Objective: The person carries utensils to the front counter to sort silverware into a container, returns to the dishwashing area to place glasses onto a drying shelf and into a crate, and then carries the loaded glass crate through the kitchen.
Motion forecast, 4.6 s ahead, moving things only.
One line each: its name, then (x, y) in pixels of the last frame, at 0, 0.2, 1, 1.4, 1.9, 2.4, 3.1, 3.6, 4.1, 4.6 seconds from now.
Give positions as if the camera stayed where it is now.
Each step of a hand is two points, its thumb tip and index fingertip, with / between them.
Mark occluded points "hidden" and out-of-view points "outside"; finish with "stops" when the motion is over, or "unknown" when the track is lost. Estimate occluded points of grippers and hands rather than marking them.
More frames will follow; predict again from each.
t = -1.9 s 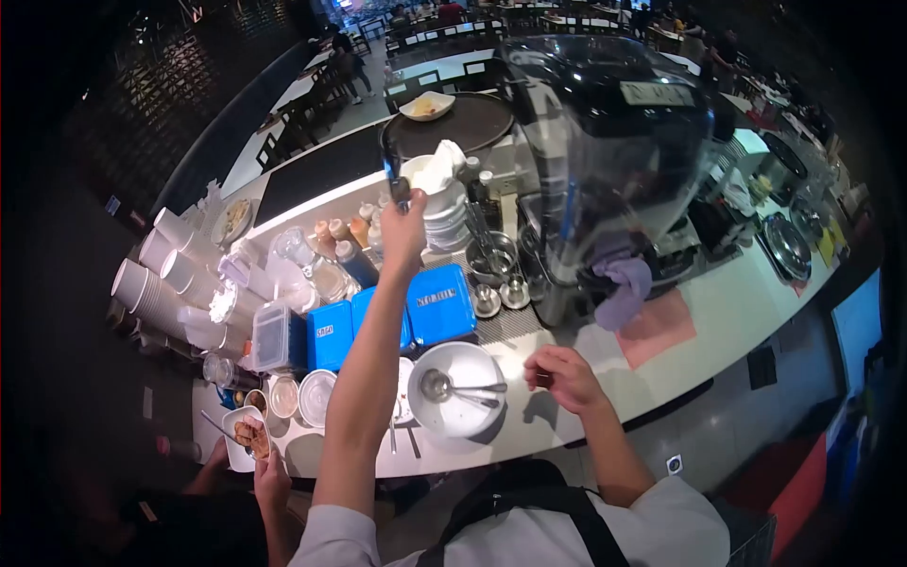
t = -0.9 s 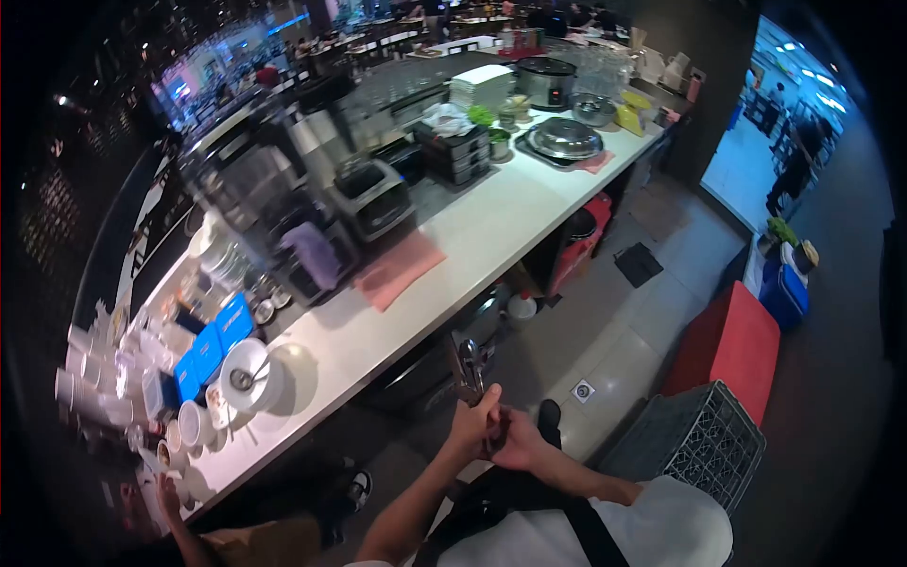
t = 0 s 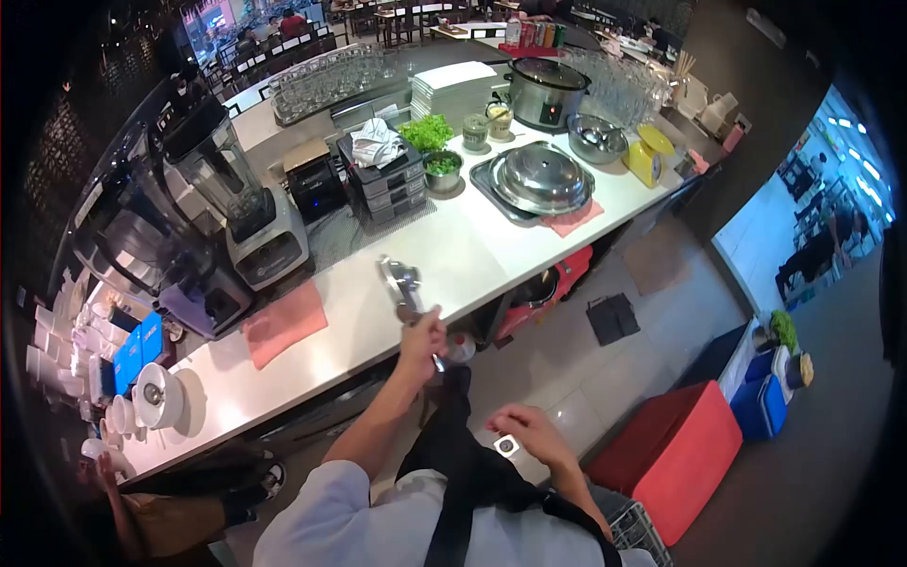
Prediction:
bunch of metal cutlery: (408, 301) (369, 263) (380, 251) (367, 228) (367, 168) (370, 166) (409, 204) (435, 224) (424, 228) (453, 211)
clear plastic cutlery drawer: (397, 203) (397, 203) (397, 203) (397, 203) (400, 196) (407, 210) (407, 224) stops
left hand: (438, 309)/(439, 327) (391, 255)/(404, 256) (398, 251)/(408, 259) (387, 220)/(390, 224) (379, 174)/(370, 173) (376, 175)/(371, 177) (422, 198)/(435, 198) (450, 228)/(461, 240) (441, 227)/(450, 241) (473, 230)/(470, 229)
right hand: (500, 417)/(494, 421) (460, 338)/(454, 333) (367, 62)/(368, 59) (398, 191)/(397, 196) (398, 192)/(400, 198) (411, 217)/(418, 219) (449, 229)/(455, 235) (439, 217)/(446, 236) (466, 190)/(462, 203) (475, 194)/(474, 203)

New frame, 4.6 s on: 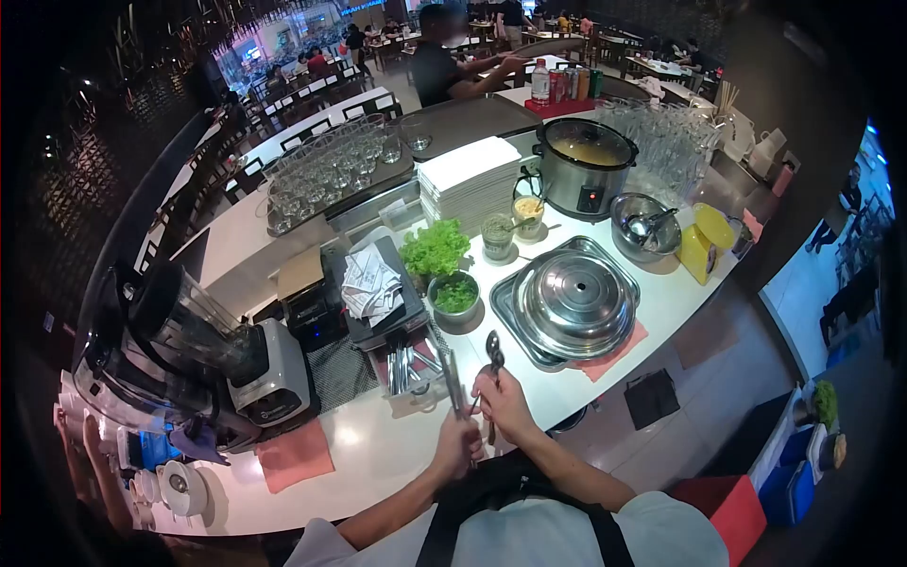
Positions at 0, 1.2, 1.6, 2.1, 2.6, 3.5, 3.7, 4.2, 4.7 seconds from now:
bunch of metal cutlery: (455, 391) (343, 370) (374, 390) (386, 397) (417, 408) (390, 416) (375, 394) (383, 383) (369, 382)
metal spoon: (493, 371) (421, 371) hidden hidden hidden hidden hidden hidden hidden
left hand: (476, 420)/(474, 411) (372, 374)/(364, 373) (388, 395)/(388, 390) (396, 409)/(398, 401) (415, 399)/(420, 388) (392, 402)/(397, 389) (399, 396)/(398, 387) (403, 391)/(390, 391) (384, 384)/(378, 384)
right hand: (479, 379)/(479, 386) (412, 361)/(409, 365) (410, 349)/(407, 342) (417, 387)/(416, 370) (426, 423)/(425, 396) (401, 392)/(404, 382) (405, 398)/(406, 384) (411, 396)/(412, 389) (414, 392)/(402, 380)

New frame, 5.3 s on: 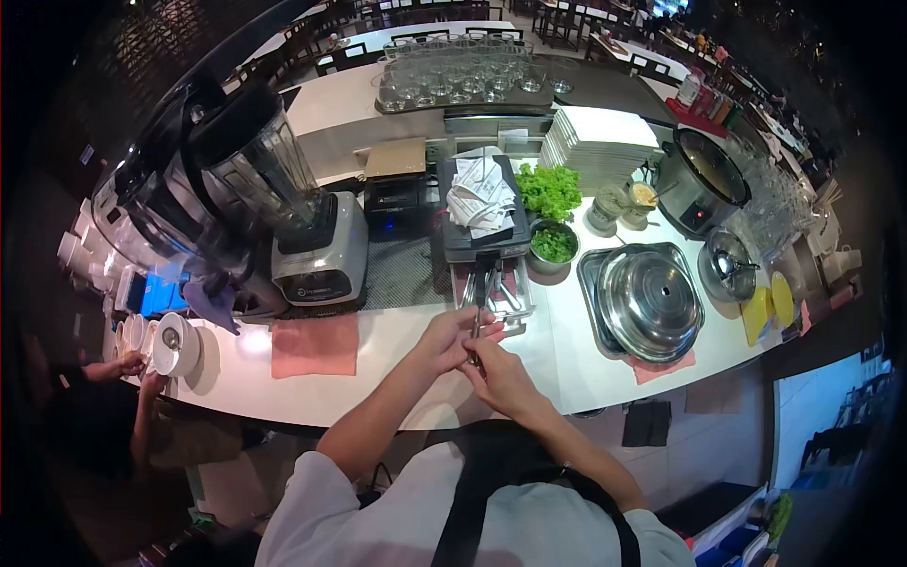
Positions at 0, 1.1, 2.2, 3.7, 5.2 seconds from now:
bunch of metal cutlery: (476, 329) (462, 295) hidden hidden hidden
clear plastic cutlery drawer: (490, 291) (481, 291) (493, 284) (507, 274) hidden
left hand: (475, 308)/(490, 314) (466, 306)/(452, 284) (459, 327)/(444, 249) (459, 277)/(460, 245) (743, 448)/(733, 446)
right hand: (467, 369)/(468, 344) (481, 310)/(485, 272) (513, 323)/(502, 241) (545, 346)/(555, 305) (739, 504)/(735, 507)

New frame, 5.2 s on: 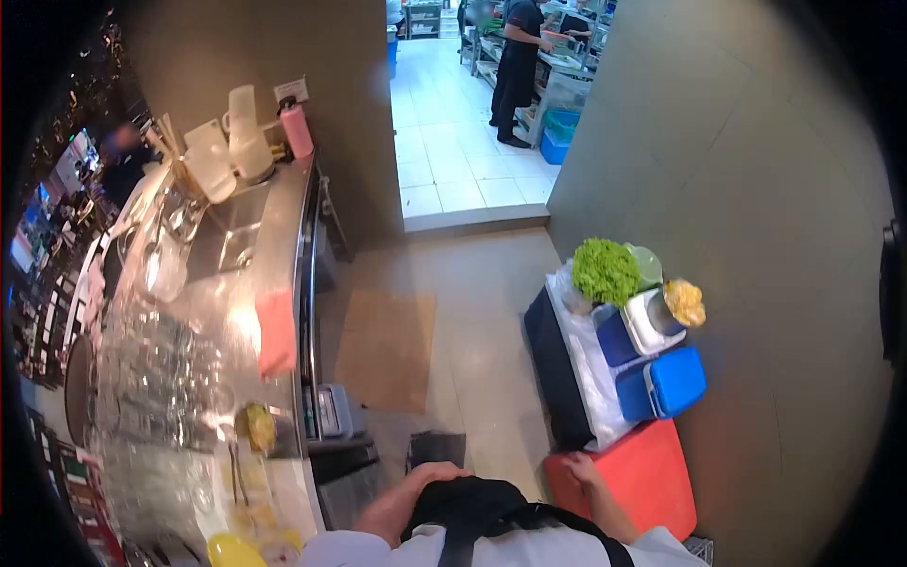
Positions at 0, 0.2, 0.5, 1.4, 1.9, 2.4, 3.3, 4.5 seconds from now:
left hand: (470, 474)/(465, 478) (463, 410)/(458, 421) (463, 333)/(454, 345) (458, 121)/(453, 129) (451, 80)/(447, 93) (434, 64)/(435, 71) (429, 35)/(428, 39) unknown
right hand: (563, 463)/(567, 463) (589, 489)/(587, 494) (571, 417)/(568, 422) (498, 119)/(499, 123) (502, 108)/(500, 109) (432, 23)/(431, 25) (461, 52)/(461, 52) unknown

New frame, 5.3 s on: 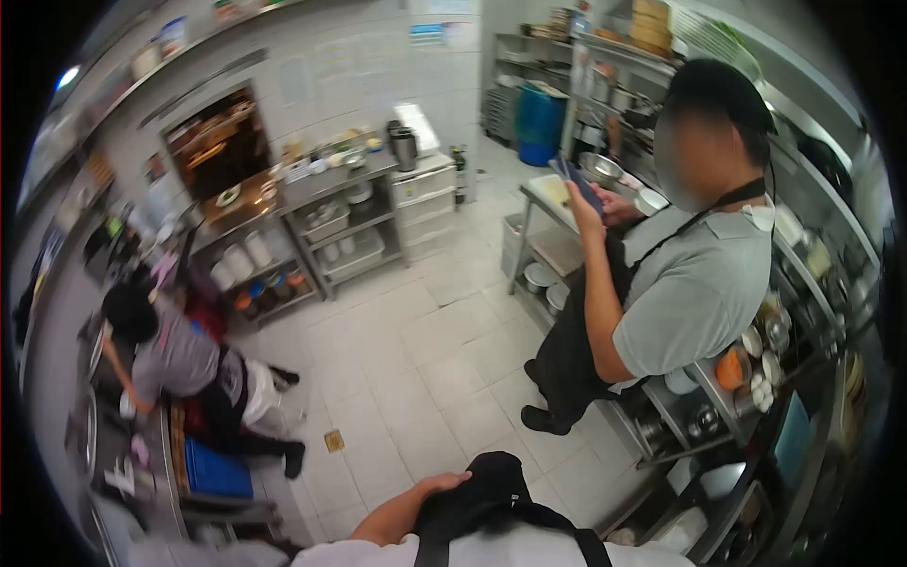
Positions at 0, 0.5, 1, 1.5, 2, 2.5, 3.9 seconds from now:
left hand: (474, 475)/(465, 488) (496, 352)/(485, 366) (487, 281)/(475, 291) (481, 225)/(476, 230) (497, 171)/(489, 179) (504, 147)/(503, 151) (475, 116)/(473, 119)
right hand: (572, 520)/(569, 526) (564, 452)/(560, 455) (594, 391)/(593, 401) (512, 282)/(509, 290) (546, 189)/(542, 194) (534, 166)/(532, 172) (512, 95)/(512, 97)

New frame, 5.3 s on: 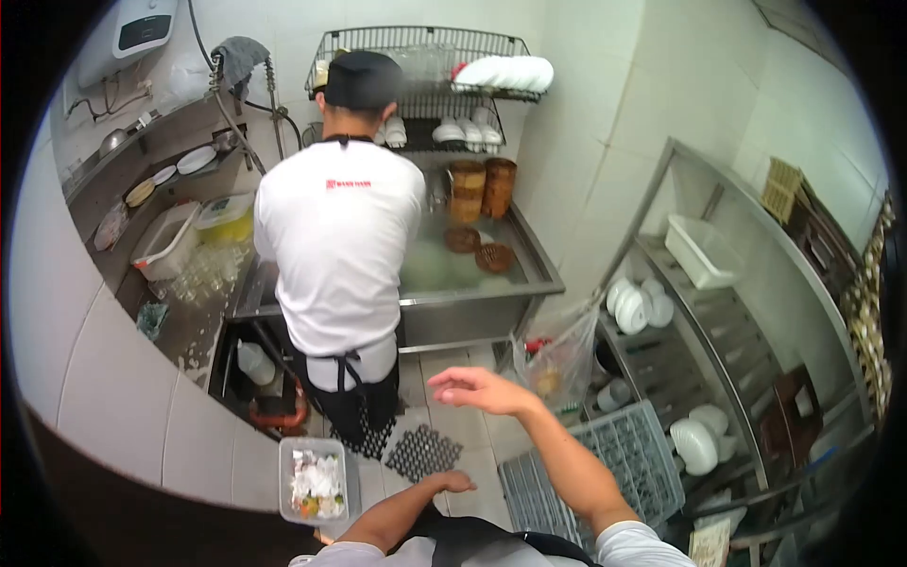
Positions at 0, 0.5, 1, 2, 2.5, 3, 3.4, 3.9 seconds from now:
pair of clear drinking glasses: hidden (404, 59) (398, 59) (396, 64) (405, 45) (481, 96) (589, 198) (639, 386)
pair of clear drinking glasses: hidden (427, 60) (421, 67) (430, 67) (453, 44) (530, 175) (596, 348) (672, 479)
left hand: (475, 489)/(467, 486) (492, 150)/(489, 148) (391, 53)/(381, 51) (397, 52)/(385, 49) (415, 20)/(395, 14) outside (529, 192)/(549, 205) (608, 365)/(615, 384)
right hand: (448, 396)/(435, 385) (463, 96)/(461, 90) (411, 54)/(416, 46) (419, 65)/(424, 48) (445, 30)/(453, 12) (628, 71)/(642, 73) (629, 362)/(614, 361) (689, 480)/(680, 498)

